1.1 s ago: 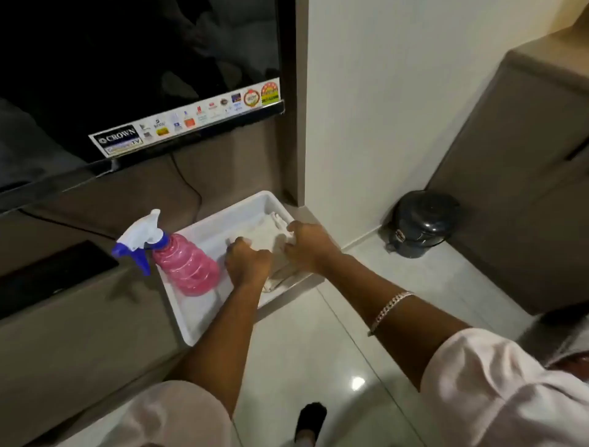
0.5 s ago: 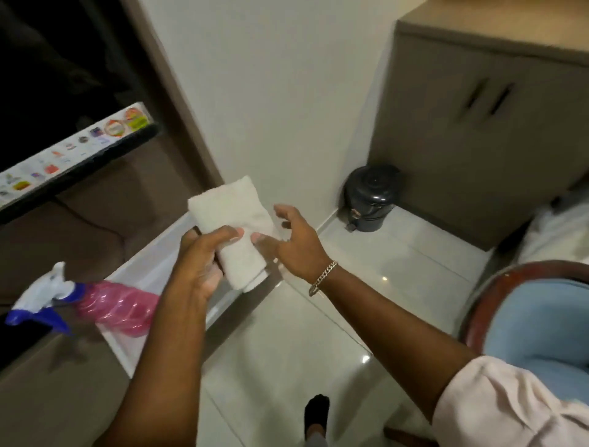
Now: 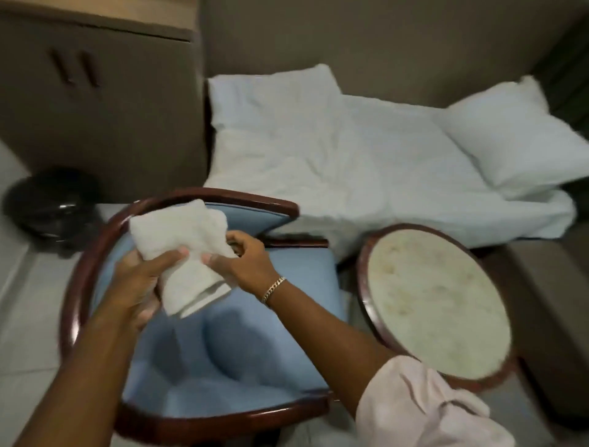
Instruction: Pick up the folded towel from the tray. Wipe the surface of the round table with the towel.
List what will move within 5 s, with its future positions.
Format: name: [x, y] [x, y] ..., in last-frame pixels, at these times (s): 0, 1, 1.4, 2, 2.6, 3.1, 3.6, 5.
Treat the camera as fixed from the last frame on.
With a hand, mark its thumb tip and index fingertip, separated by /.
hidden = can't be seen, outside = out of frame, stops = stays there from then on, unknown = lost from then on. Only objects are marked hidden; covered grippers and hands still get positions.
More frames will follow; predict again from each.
folded white towel: [182, 256] [398, 264] [396, 249] [383, 260] [377, 298] [380, 315] [412, 253] [440, 306]
left hand: [182, 255]/[182, 235] [407, 304]/[387, 292] [408, 307]/[385, 294] [406, 304]/[382, 297] [427, 318]/[404, 321] [443, 337]/[421, 342] [415, 319]/[391, 313] [397, 269]/[385, 252]
right hand: [204, 261]/[217, 248] [395, 278]/[391, 260] [392, 258]/[387, 246] [386, 274]/[372, 262] [387, 314]/[367, 305] [392, 328]/[373, 322] [407, 263]/[400, 249] [425, 307]/[432, 294]

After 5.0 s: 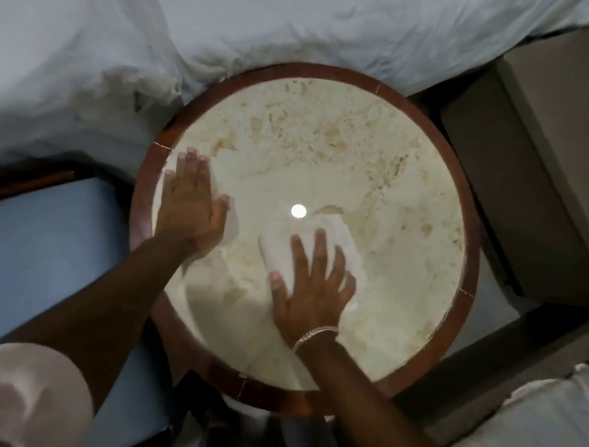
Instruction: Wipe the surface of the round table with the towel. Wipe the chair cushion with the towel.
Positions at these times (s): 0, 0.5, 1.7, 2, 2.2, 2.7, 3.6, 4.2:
folded white towel: [311, 262] [122, 284] outside [6, 436] outside outside outside hidden
left hand: [223, 197]/[201, 158] [86, 288]/[77, 264] outside outside/[38, 403] outside/[18, 409] outside unknown
right hand: [275, 274]/[297, 237] [131, 287]/[139, 260] [48, 329]/[54, 282] [43, 329]/[47, 282] [42, 331]/[44, 284] outside outside unknown

